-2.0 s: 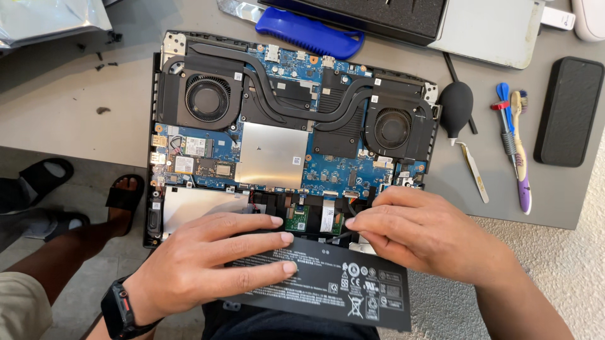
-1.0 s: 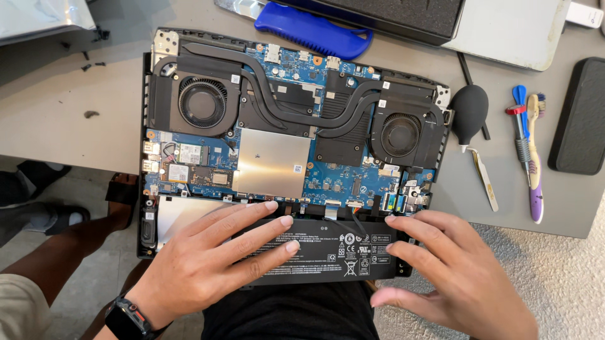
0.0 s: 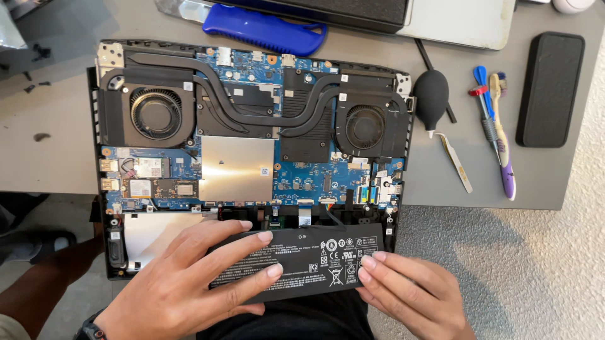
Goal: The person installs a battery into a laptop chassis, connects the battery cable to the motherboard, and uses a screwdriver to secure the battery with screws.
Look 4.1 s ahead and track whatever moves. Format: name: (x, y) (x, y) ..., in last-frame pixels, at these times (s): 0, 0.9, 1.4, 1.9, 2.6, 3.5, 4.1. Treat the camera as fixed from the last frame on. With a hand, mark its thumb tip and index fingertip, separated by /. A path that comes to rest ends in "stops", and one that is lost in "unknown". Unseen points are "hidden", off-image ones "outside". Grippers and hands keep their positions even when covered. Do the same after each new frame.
black Acer laptop battery: (295, 262) (299, 248) (284, 252) (307, 243) (305, 243) (308, 246) (303, 242)
left hand: (265, 307)/(275, 271) (226, 288)/(220, 263) (225, 288)/(210, 263) (234, 283)/(227, 255) (234, 283)/(233, 253) (225, 288)/(212, 261) (236, 284)/(230, 249)
right hand: (362, 277)/(364, 268) (374, 273)/(366, 254) unknown

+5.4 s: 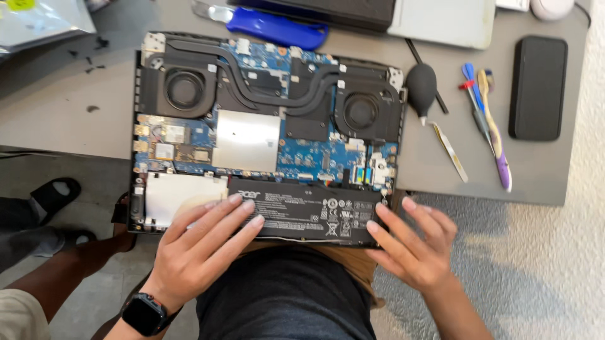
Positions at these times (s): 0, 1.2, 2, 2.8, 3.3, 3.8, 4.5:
black Acer laptop battery: (304, 210) (305, 200) (300, 195) (306, 201) (309, 202) (311, 202) (320, 203)
left hand: (241, 236)/(260, 219) (237, 232)/(251, 212) (318, 209)/(317, 171) (327, 215)/(327, 173) (330, 218)/(328, 174) (330, 216)/(323, 179) (328, 258)/(326, 182)
right hand: (367, 251)/(371, 228) (281, 280)/(273, 232) (336, 184)/(336, 179) (351, 182)/(352, 176) (352, 193)/(347, 178) (355, 198)/(347, 181) (340, 240)/(354, 179)

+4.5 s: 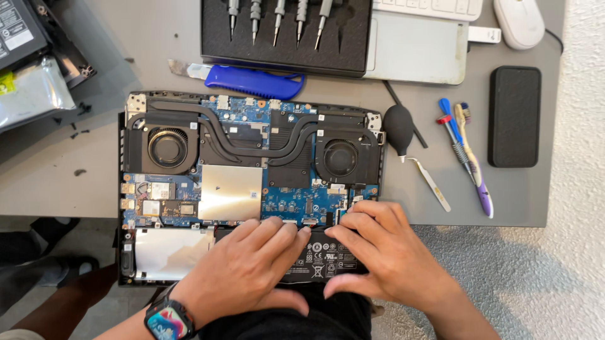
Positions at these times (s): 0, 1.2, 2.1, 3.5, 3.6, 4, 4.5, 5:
black Acer laptop battery: (301, 255) (285, 258) (288, 252) (296, 258) stops
silver precision screwdriver with red cap: (458, 151) (458, 151) (445, 132) (223, 163) (224, 165) (173, 179) (239, 172) (335, 192)
left hand: (311, 309)/(307, 233) (299, 279)/(304, 261) (302, 289)/(305, 266) (2, 257)/(85, 258) (31, 238)/(101, 240) (143, 183)/(192, 178) (198, 200)/(214, 196) (236, 195)/(249, 207)
right hand: (321, 293)/(333, 231) (314, 291)/(319, 244) (443, 135)/(452, 132) (212, 182)/(236, 167) (215, 182)/(234, 166) (166, 188)/(159, 183) (192, 206)/(212, 191) (332, 183)/(349, 127)

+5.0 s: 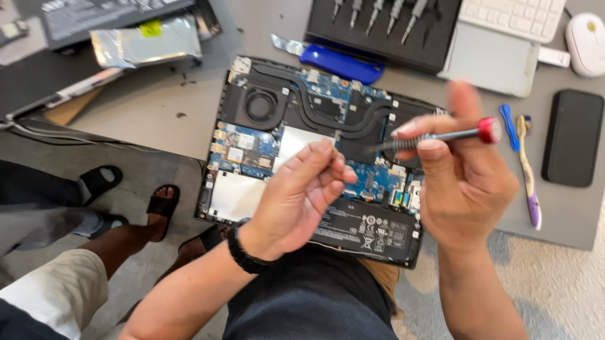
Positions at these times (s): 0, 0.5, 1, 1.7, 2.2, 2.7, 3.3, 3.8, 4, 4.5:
silver precision screwdriver with red cap: (430, 140) (424, 142) (414, 137) (406, 144) (395, 148) (403, 151) (483, 156) (463, 152) (470, 158) (411, 187)
tiny black screw: hidden (348, 147) (346, 146) (348, 145) (349, 144) (340, 148) (397, 154) (386, 160) (396, 166) hidden
left hand: (325, 145)/(333, 158) (339, 143)/(350, 151) (338, 143)/(349, 152) (335, 146)/(343, 151) (332, 146)/(343, 155) (323, 143)/(346, 153) (225, 162)/(252, 199) (322, 154)/(312, 145) (321, 150)/(306, 149) (357, 151)/(365, 166)
right hand: (424, 136)/(449, 90) (414, 142)/(527, 109) (406, 141)/(507, 104) (396, 147)/(471, 115) (401, 129)/(393, 129) (401, 148)/(471, 119) (478, 156)/(544, 138) (470, 149)/(550, 119) (474, 155)/(548, 128) (362, 169)/(372, 158)

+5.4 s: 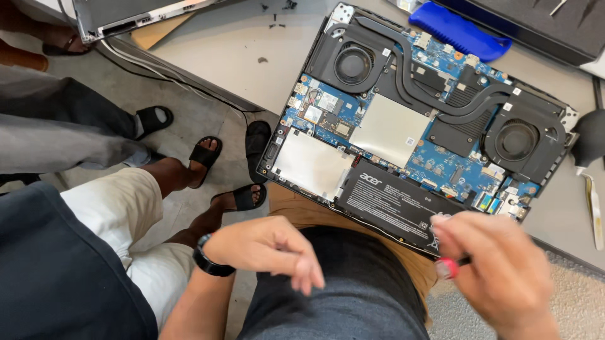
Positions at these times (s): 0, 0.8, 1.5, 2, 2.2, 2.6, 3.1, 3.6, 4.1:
silver precision screwdriver with red cap: (454, 264) (388, 304) (523, 236) (492, 225) (491, 225) (495, 223) (493, 194) (494, 192) (437, 241)
tiny black screw: hidden hidden hidden (400, 202) (401, 202) (408, 201) (404, 192) (407, 191) hidden
left hand: (309, 268)/(324, 280) (363, 258)/(374, 258) (381, 194)/(389, 203) (387, 197)/(397, 209) (389, 199)/(399, 207) (393, 197)/(403, 201) (385, 186)/(408, 195) (380, 178)/(416, 188) (332, 151)/(422, 166)
right hand: (441, 239)/(439, 219) (381, 276)/(372, 258) (502, 232)/outside (468, 220)/outside (468, 220)/outside (454, 215)/(588, 216) (478, 191)/(594, 168) (482, 190)/(593, 165) (417, 223)/(418, 216)

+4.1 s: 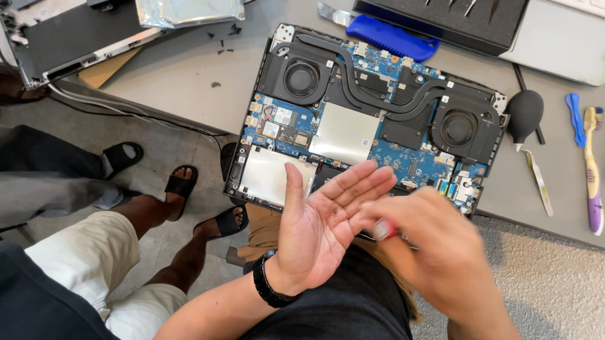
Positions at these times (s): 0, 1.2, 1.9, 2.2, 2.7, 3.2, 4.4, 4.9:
silver precision screwdriver with red cap: (395, 234) (323, 256) (325, 249) (354, 232) (409, 222) (363, 221) (349, 233) (354, 229)
left hand: (289, 164)/(375, 166) (295, 221)/(318, 227) (312, 223)/(316, 231) (316, 228)/(319, 227) (316, 224)/(322, 230) (318, 222)/(331, 230) (321, 222)/(333, 227) (320, 223)/(332, 232)
right hand: (375, 220)/(375, 214) (315, 239)/(315, 227) (323, 231)/(315, 216) (343, 224)/(340, 205) (396, 218)/(459, 181) (354, 229)/(418, 203) (342, 241)/(383, 232) (347, 237)/(389, 226)

